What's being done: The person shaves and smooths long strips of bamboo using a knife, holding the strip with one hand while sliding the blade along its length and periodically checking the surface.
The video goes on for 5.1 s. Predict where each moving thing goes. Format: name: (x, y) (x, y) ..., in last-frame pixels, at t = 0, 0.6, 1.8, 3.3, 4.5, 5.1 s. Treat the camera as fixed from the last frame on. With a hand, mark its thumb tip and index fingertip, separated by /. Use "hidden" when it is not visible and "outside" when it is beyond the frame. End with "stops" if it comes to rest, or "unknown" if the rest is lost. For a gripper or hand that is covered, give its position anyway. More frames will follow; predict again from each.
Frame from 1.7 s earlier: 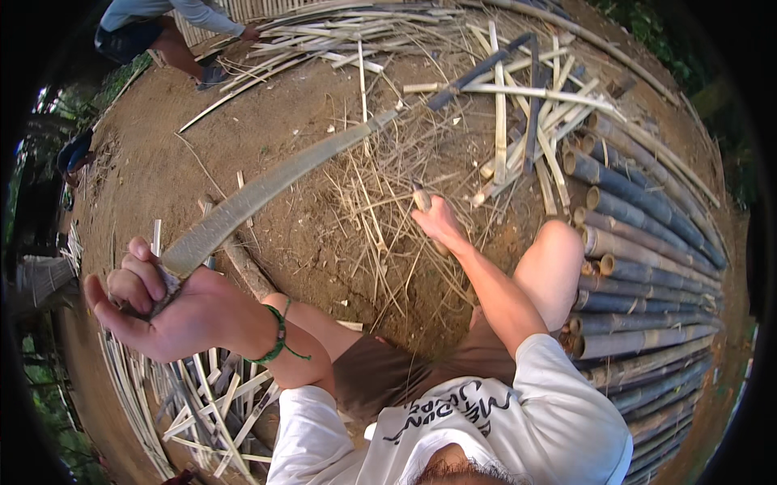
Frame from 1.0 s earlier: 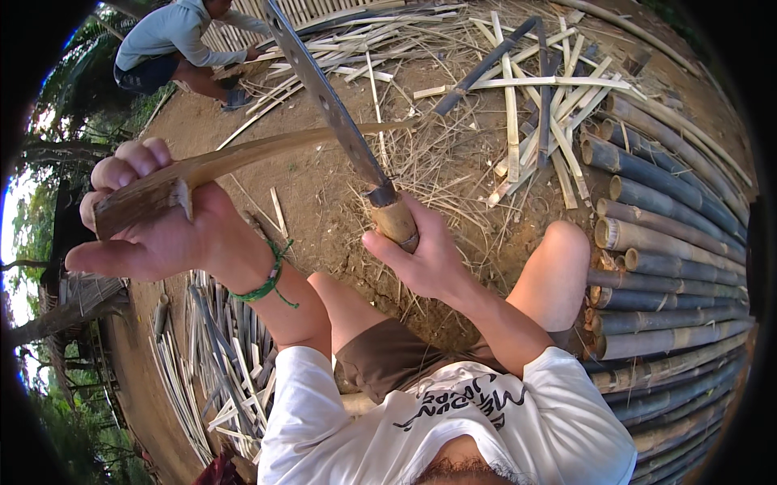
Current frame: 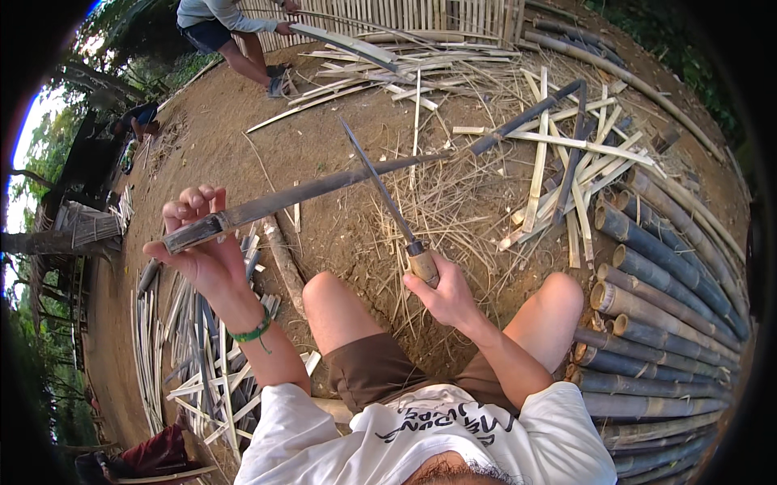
long bamboo strip: (310, 189) (301, 211) (275, 184) (332, 155) (322, 122) (312, 130)
wooden-handled knife: (391, 206) (381, 208) (357, 168) (376, 166) (424, 176) (448, 196)
left hand: (139, 260)/(181, 209) (173, 310)/(198, 244) (170, 215)/(210, 182) (150, 210)/(192, 178) (114, 102)/(154, 94) (109, 109)/(142, 102)
right hand: (407, 277)/(418, 274) (395, 279)/(406, 277) (378, 290)/(390, 274) (405, 239)/(411, 228) (428, 214)/(431, 213) (444, 210)/(449, 213)

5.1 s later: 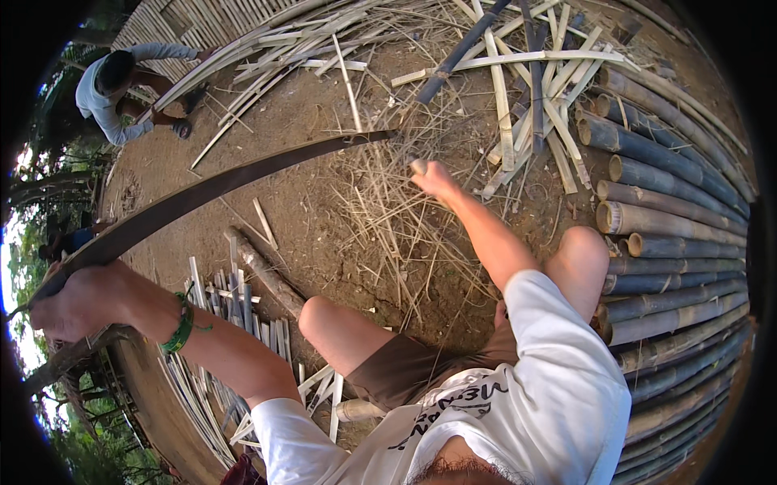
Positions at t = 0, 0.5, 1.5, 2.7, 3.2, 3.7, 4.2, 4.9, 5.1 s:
long bamboo strip: (218, 184) (210, 174) (196, 265) (207, 237) (228, 186) (229, 200) (230, 212) (235, 246) (242, 227)
wooden-handled knife: (413, 160) (412, 144) (257, 237) (312, 182) (335, 166) (382, 158) (434, 133) (328, 195) (395, 171)
right hand: (413, 177)/(420, 176) (411, 189)/(418, 194) (339, 330)/(338, 296) (359, 262)/(366, 240) (367, 219)/(373, 209) (404, 189)/(409, 184) (441, 169)/(452, 168) (384, 244)/(391, 239) (411, 213)/(413, 209)

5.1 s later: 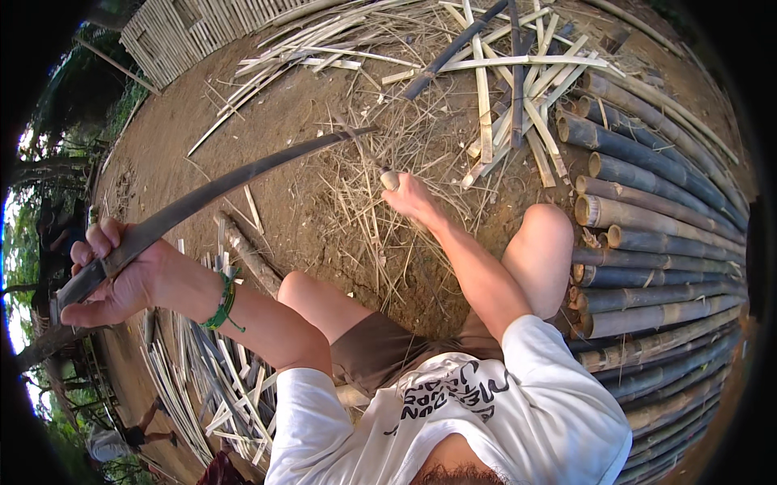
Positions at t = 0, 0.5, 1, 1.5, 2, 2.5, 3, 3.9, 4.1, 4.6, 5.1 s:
long bamboo strip: (225, 183) (210, 180) (215, 181) (228, 182) (230, 198) (201, 182) (273, 1) (264, 149) (152, 233) (195, 222) (217, 209)
wooden-handled knife: (370, 158) (333, 164) (315, 172) (364, 160) (328, 169) (309, 131) (365, 11) (411, 125) (408, 204) (258, 207) (279, 185)
left hand: (75, 341)/(77, 276) (67, 323)/(64, 267) (66, 325)/(66, 273) (79, 335)/(80, 289) (70, 352)/(72, 303) (51, 337)/(46, 263) unknown
right hand: (384, 197)/(387, 194) (368, 205)/(373, 200) (364, 211)/(369, 205) (374, 202)/(380, 199) (368, 217)/(374, 214) (329, 190)/(343, 179) (320, 70)/(337, 69) (418, 87)/(418, 100) (404, 189)/(407, 204) (310, 284)/(328, 272) (323, 241)/(341, 242)

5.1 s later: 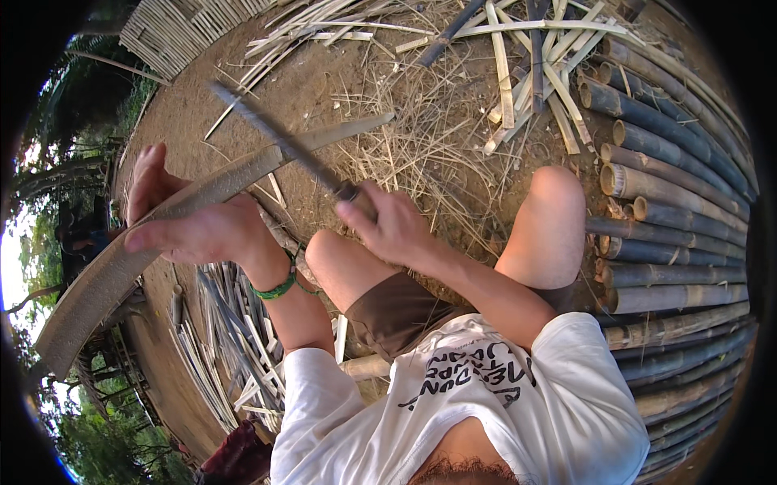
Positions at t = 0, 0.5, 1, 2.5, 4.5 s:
long bamboo strip: (231, 178) (247, 175) (244, 178) (205, 182) (218, 181)
wooden-handled knife: (297, 152) (354, 135) (384, 134) (331, 142) (324, 155)
left hand: (131, 266)/(149, 165) (135, 287)/(150, 202) (127, 288)/(146, 217) (106, 289)/(132, 223) (107, 287)/(139, 223)
right hand: (345, 206)/(364, 206) (363, 179)/(380, 199) (394, 158)/(406, 181) (352, 172)/(370, 194) (356, 188)/(376, 201)

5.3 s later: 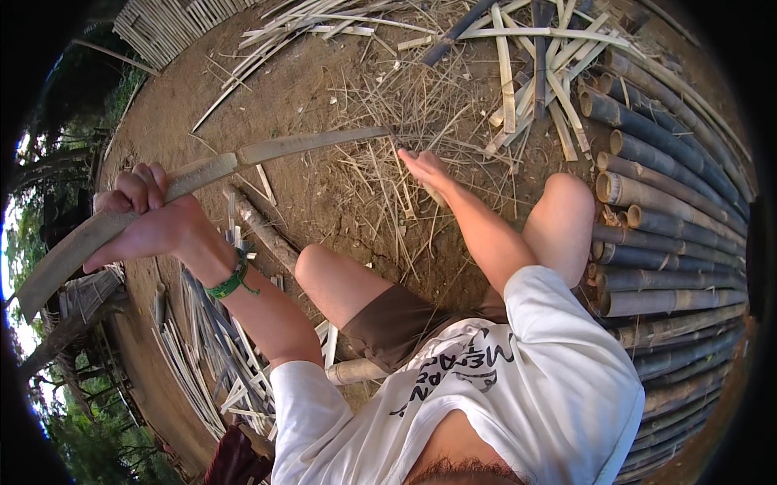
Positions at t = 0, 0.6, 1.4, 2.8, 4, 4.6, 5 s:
long bamboo strip: (209, 171) (211, 139) (221, 144) (199, 189) (209, 161) (187, 179) (183, 203)
wooden-handled knife: (407, 164) (283, 159) (421, 162) (399, 183) (403, 178) (410, 178) (404, 175)
left hand: (89, 284)/(127, 206) (55, 209)/(102, 165) (65, 215)/(111, 169) (66, 261)/(97, 212) (62, 253)/(85, 191) (73, 265)/(90, 205) (88, 284)/(101, 225)
right hand: (401, 149)/(415, 174) (334, 213)/(351, 223) (406, 154)/(421, 177) (391, 172)/(406, 193) (394, 179)/(402, 201) (402, 167)/(413, 186) (391, 148)/(404, 173)

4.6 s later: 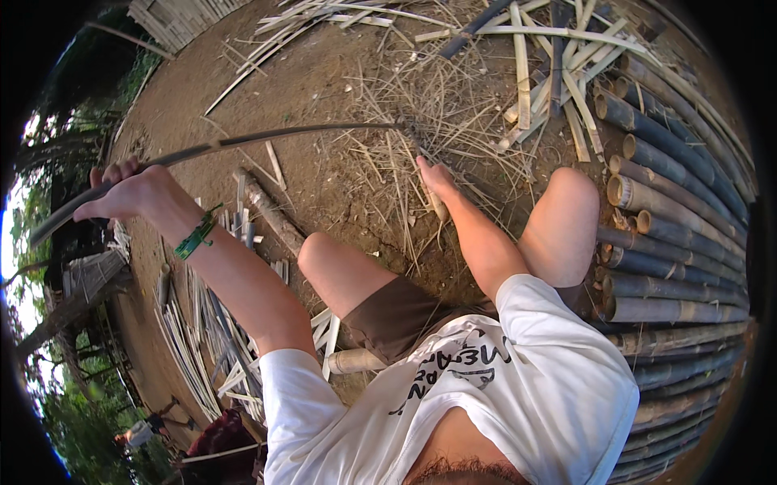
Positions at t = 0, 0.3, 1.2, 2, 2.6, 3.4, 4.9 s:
long bamboo strip: (200, 149) (194, 170) (205, 112) (45, 201) (284, 194) (330, 207) (334, 219)
wooden-handled knife: (425, 167) (419, 163) (390, 57) outside (289, 138) (329, 163) (328, 155)
left hand: (77, 228)/(99, 169) (91, 247)/(109, 187) (94, 150)/(124, 106) unknown
right hand: (417, 156)/(427, 176) (407, 135)/(419, 162) (395, 94)/(406, 119) outside/(488, 12) (359, 177)/(396, 143) (408, 152)/(441, 131) (410, 176)/(441, 145)

